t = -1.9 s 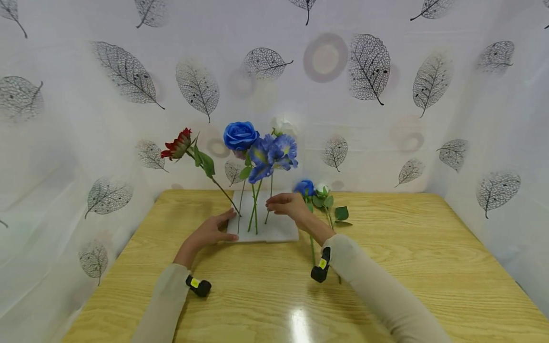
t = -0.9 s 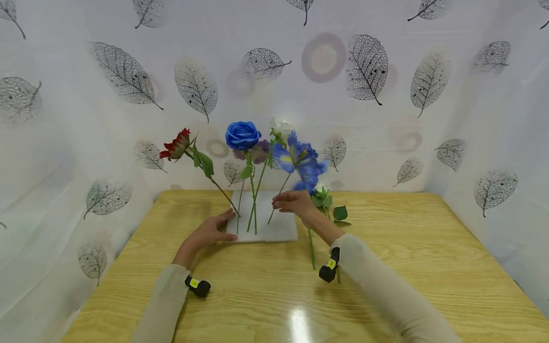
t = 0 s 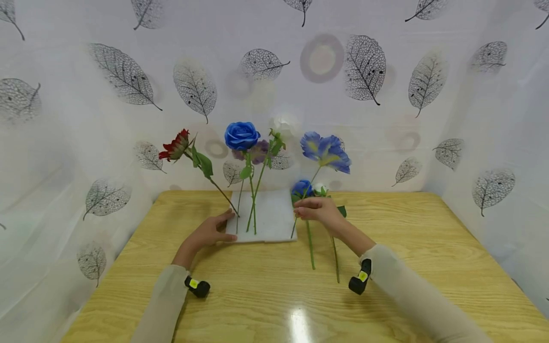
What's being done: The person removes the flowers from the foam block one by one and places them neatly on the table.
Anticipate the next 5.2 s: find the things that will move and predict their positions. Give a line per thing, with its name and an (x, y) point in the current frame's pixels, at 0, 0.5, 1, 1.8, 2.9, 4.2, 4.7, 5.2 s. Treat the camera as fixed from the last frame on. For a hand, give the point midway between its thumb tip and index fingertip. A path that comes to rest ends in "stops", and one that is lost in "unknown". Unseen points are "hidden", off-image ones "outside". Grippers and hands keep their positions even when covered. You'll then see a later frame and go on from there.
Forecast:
light blue peony flower with stem: (322, 164) (337, 164) (351, 170) (352, 186) (343, 197) stops
right hand: (297, 208) (318, 209) (341, 217) (350, 229) (350, 235) (348, 234) (346, 223) (310, 208)

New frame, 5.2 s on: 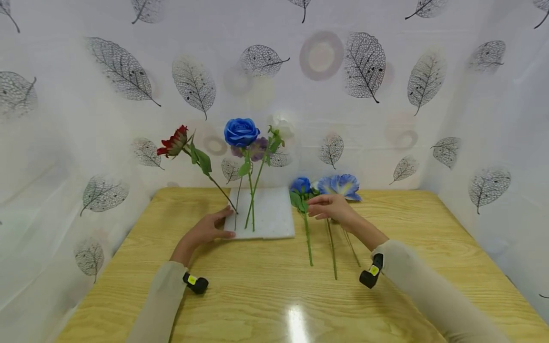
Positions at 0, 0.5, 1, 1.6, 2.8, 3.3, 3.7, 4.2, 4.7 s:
right hand: (309, 206) (275, 202) (260, 203) (253, 207) stops

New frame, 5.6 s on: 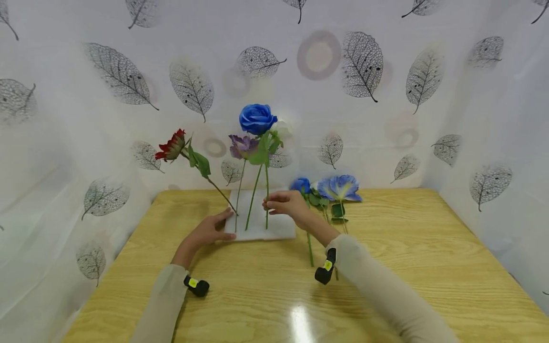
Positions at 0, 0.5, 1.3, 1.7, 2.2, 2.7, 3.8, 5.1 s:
large blue rose with stem: (263, 143) (288, 145) (334, 147) (354, 150) (357, 166) (357, 182) (371, 184) (362, 198)
right hand: (265, 203) (287, 204) (330, 208) (354, 211) (371, 223) (376, 235) (387, 238) (379, 238)

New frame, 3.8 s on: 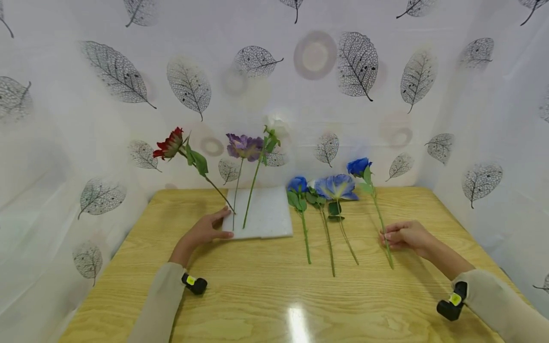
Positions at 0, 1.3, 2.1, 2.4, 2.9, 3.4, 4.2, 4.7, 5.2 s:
large blue rose with stem: (367, 181) (358, 195) stops
white rose with long stem: (268, 145) (268, 145) (268, 145) (268, 145) (268, 145) (268, 145) (268, 145) (265, 145) (254, 143)
right hand: (383, 235) (375, 235) (374, 232) (371, 223) (343, 199) (295, 191) (252, 202) (245, 208) (242, 210)

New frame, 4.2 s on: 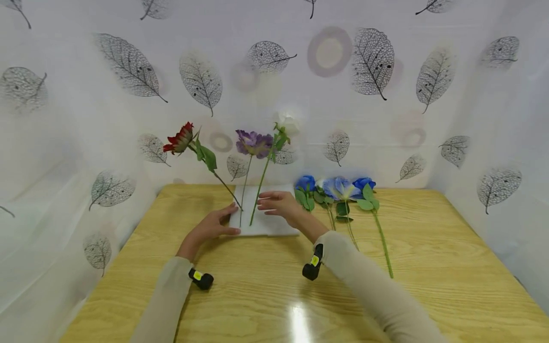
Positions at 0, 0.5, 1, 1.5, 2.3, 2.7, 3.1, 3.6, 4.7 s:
white rose with long stem: (276, 142) (276, 142) (265, 140) (256, 140) (251, 135) (256, 136) (274, 140) (314, 143) (399, 163)
right hand: (260, 199) (253, 205) (250, 207) (248, 208) (251, 203) (263, 205) (285, 209) (324, 212) (406, 230)

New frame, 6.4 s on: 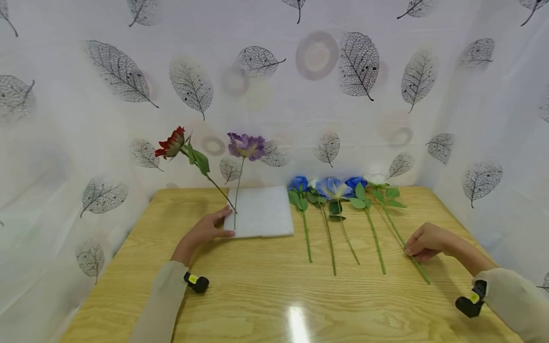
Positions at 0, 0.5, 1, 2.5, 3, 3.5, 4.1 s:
right hand: (407, 252) (403, 253) (403, 254) (370, 216) (308, 197) (263, 192) (242, 198)

